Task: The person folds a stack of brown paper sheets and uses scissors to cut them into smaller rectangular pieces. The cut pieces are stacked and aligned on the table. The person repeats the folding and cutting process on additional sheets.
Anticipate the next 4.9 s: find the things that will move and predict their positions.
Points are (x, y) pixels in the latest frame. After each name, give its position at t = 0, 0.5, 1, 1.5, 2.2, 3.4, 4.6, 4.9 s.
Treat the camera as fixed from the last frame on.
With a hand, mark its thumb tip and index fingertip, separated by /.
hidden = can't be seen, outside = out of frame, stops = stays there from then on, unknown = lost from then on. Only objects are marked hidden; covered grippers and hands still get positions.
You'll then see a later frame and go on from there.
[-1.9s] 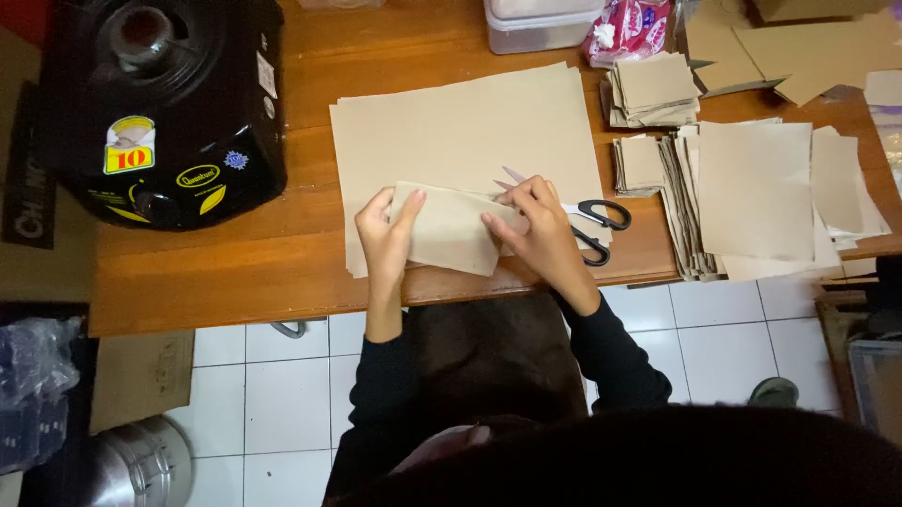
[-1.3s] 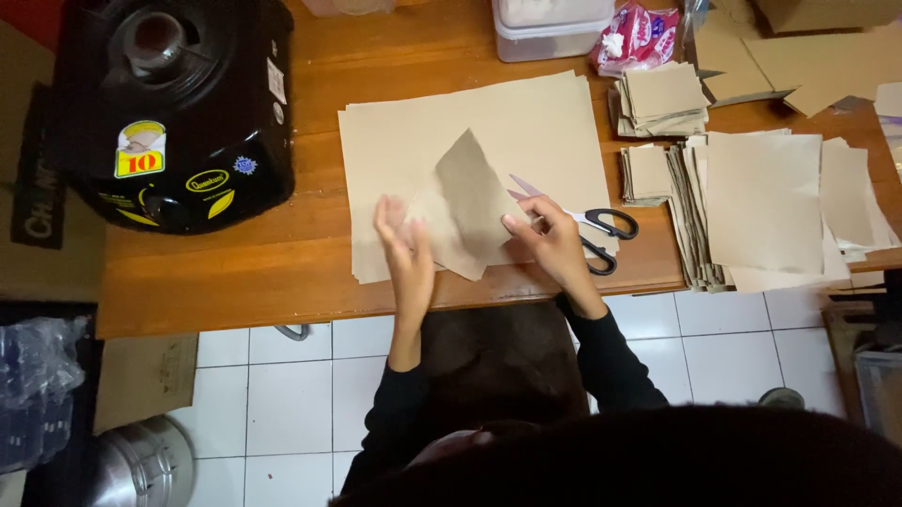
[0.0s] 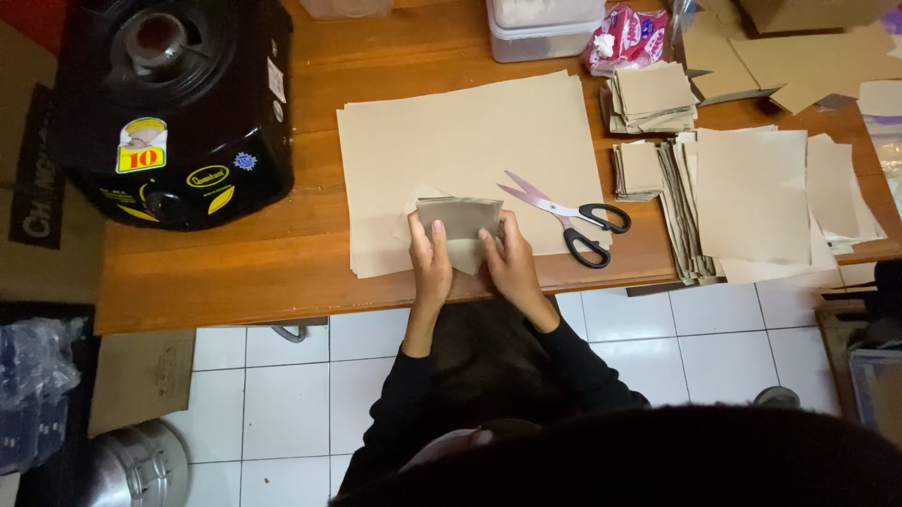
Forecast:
black-handled scissors: (564, 213) (564, 213) (564, 213) (564, 213) (564, 213) (564, 213) (574, 247) (530, 298)
small stack of brown paper sheets: (459, 218) (468, 210) (489, 178) (472, 197) (466, 200) (468, 218) (440, 203) (419, 207)
left hand: (435, 220)/(433, 199) (431, 216)/(418, 196) (438, 222)/(445, 213) (450, 218)/(456, 202) (440, 220)/(454, 232) (440, 218)/(449, 234) (429, 194)/(439, 190) (402, 191)/(412, 192)
right hand: (480, 232)/(484, 221) (492, 218)/(501, 214) (530, 202)/(552, 184) (491, 237)/(473, 231) (479, 259)/(461, 240) (482, 238)/(488, 243) (549, 290)/(558, 258) (517, 351)/(517, 334)

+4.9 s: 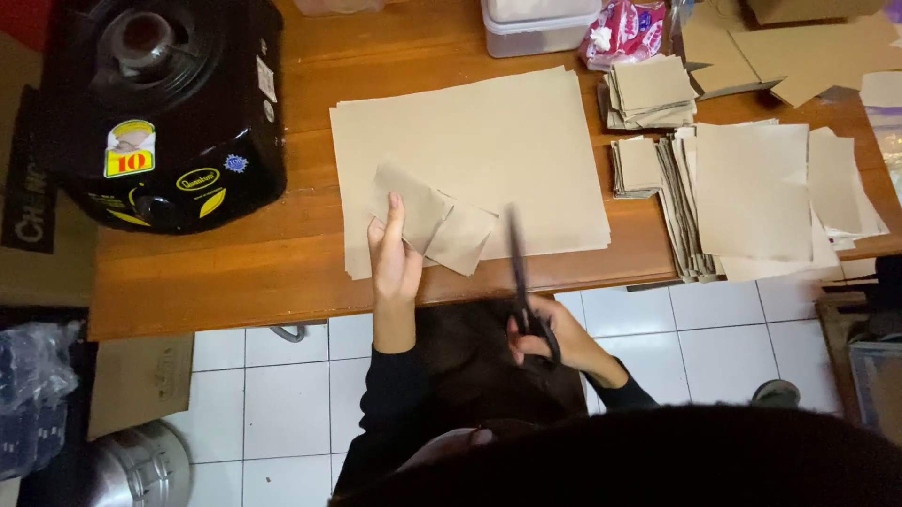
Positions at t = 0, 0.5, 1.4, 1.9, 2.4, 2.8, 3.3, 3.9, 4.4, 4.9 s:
black-handled scissors: (523, 299) (490, 296) (519, 292) (511, 279) (494, 272) (478, 276) (508, 268) (495, 264) (489, 260) (496, 247)
small stack of brown paper sheets: (411, 206) (409, 209) (419, 209) (433, 221) (426, 218) (422, 217) (436, 223) (432, 222) (436, 223) (445, 228)
left hand: (393, 190)/(404, 191) (395, 195)/(405, 201) (410, 205)/(417, 204) (435, 211)/(436, 204) (424, 210)/(421, 200) (420, 210)/(413, 209) (439, 223)/(435, 207) (453, 217)/(447, 191) (449, 221)/(449, 202) (460, 229)/(457, 208)
right hand: (512, 351)/(513, 334) (529, 347)/(499, 342) (542, 333)/(506, 340) (535, 308)/(484, 303) (512, 315)/(498, 320) (486, 315)/(499, 324) (510, 297)/(496, 317) (488, 309)/(501, 323) (486, 303)/(492, 322) (495, 280)/(489, 313)

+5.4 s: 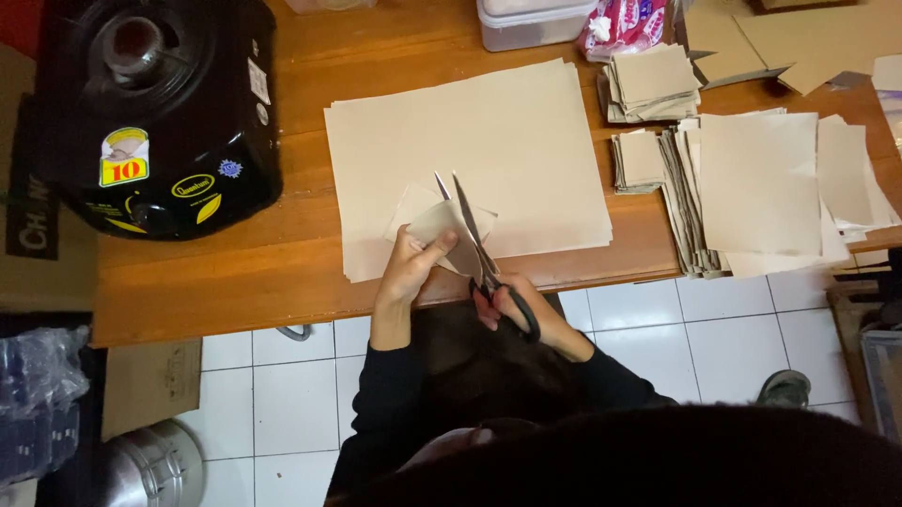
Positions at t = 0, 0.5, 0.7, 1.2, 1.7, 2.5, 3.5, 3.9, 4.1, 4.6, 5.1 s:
black-handled scissors: (481, 255) (479, 253) (485, 248) (485, 243) (489, 241) (489, 241) (552, 217) (551, 212) (551, 209) stops
small stack of brown paper sheets: (443, 234) (443, 235) (453, 239) (455, 240) (457, 238) (458, 241) (426, 217) (437, 211) (442, 209) (461, 199) (465, 203)
left hand: (451, 239)/(450, 224) (459, 237)/(458, 218) (463, 243)/(455, 227) (460, 240)/(458, 228) (454, 235)/(455, 227) (463, 238)/(464, 236) (430, 207)/(427, 211) (453, 202)/(445, 202) (456, 205)/(443, 202) (476, 193)/(464, 193) (461, 197)/(463, 194)
right hand: (481, 294)/(492, 314) (479, 291)/(494, 315) (504, 272)/(486, 316) (501, 270)/(493, 307) (506, 258)/(481, 298) (508, 259)/(470, 284) (553, 262)/(577, 236) (569, 240)/(582, 220) (571, 232)/(586, 212) (480, 215)/(495, 190) (485, 201)/(504, 173)

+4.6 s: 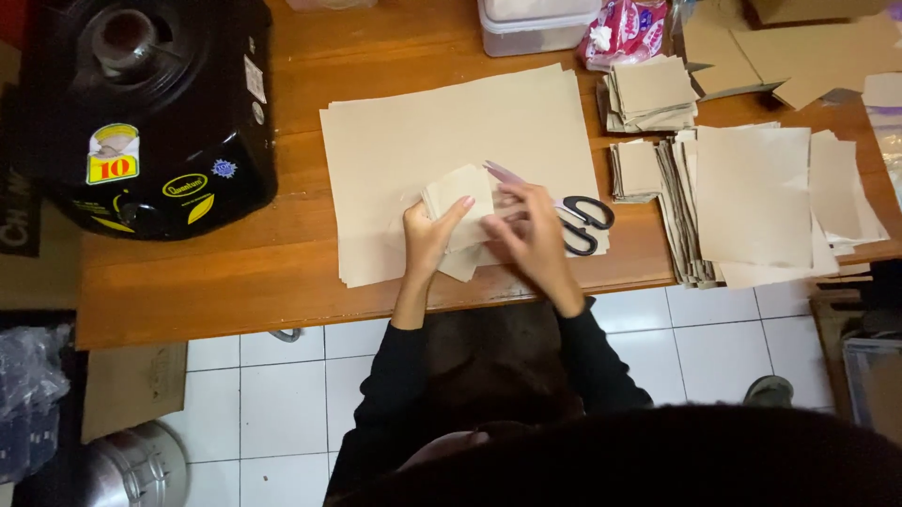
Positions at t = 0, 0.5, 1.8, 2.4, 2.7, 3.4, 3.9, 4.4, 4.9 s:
left hand: (476, 196)/(464, 195) (460, 199)/(463, 196) (464, 205)/(450, 188) (464, 204)/(451, 186) (459, 205)/(446, 188) (465, 202)/(449, 190) (452, 197)/(438, 187) (457, 201)/(440, 189) (454, 200)/(425, 186)
right hand: (480, 218)/(495, 193) (485, 204)/(505, 177) (477, 209)/(498, 189) (487, 206)/(513, 182) (498, 214)/(499, 199) (483, 203)/(525, 168) (493, 200)/(509, 193) (497, 199)/(515, 198) (497, 207)/(506, 211)

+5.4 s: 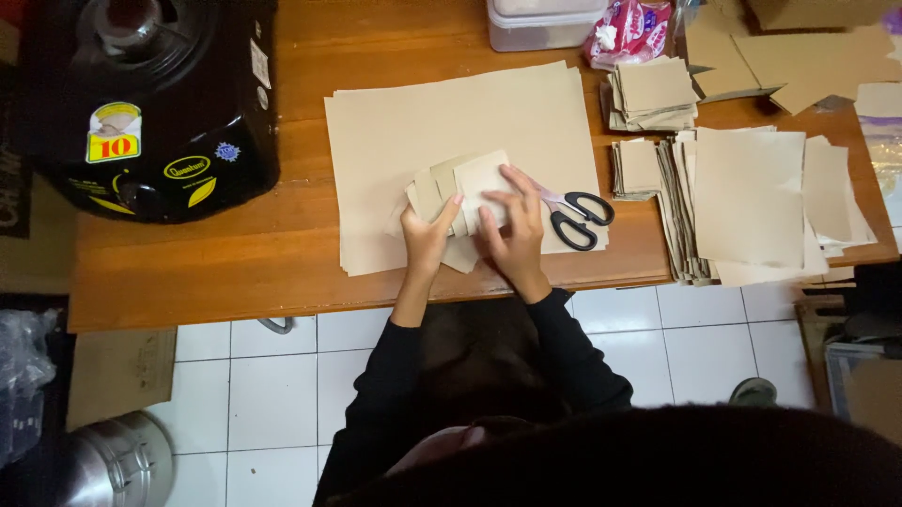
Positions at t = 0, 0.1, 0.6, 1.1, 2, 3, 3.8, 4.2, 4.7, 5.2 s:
small stack of brown paper sheets: (462, 192) (464, 190) (471, 192) (475, 192) (473, 192) (464, 172) (571, 119) (550, 112) (458, 122) (469, 141)
bunch of cut brown paper pieces: hidden hidden hidden hidden hidden (513, 176) (692, 87) stops
left hand: (467, 193)/(440, 177) (466, 193)/(441, 177) (469, 196)/(452, 181) (479, 207)/(458, 187) (461, 198)/(445, 180) (476, 183)/(451, 161) (594, 121)/(576, 98) (575, 118)/(534, 94) (478, 135)/(456, 114) (462, 144)/(453, 132)
right hand: (481, 205)/(484, 195) (488, 199)/(514, 171) (489, 199)/(541, 163) (492, 200)/(543, 165) (501, 195)/(531, 171) (508, 201)/(526, 196) (661, 88)/(719, 87) (652, 90)/(696, 84) (496, 135)/(506, 110) (491, 146)/(499, 131)

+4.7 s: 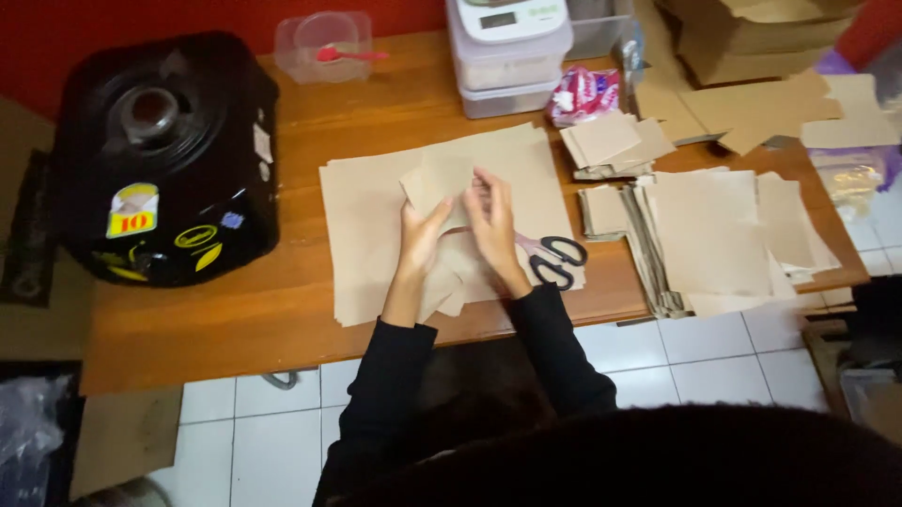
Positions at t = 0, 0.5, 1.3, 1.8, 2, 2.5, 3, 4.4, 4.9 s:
small stack of brown paper sheets: (435, 183) (447, 199) (442, 200) (451, 199) (420, 201) (437, 207) (442, 202) stops
left hand: (454, 193)/(435, 176) (441, 201)/(434, 191) (439, 194)/(423, 188) (441, 204)/(428, 192) (420, 201)/(406, 189) (435, 208)/(419, 189) (423, 203)/(412, 190) (443, 207)/(417, 190) (431, 200)/(419, 197)
right hand: (468, 192)/(476, 170) (466, 202)/(473, 189) (457, 207)/(475, 197) (463, 201)/(481, 195) (493, 194)/(503, 187) (447, 213)/(452, 191) (472, 202)/(483, 195) (473, 197)/(502, 176) (458, 203)/(482, 184)

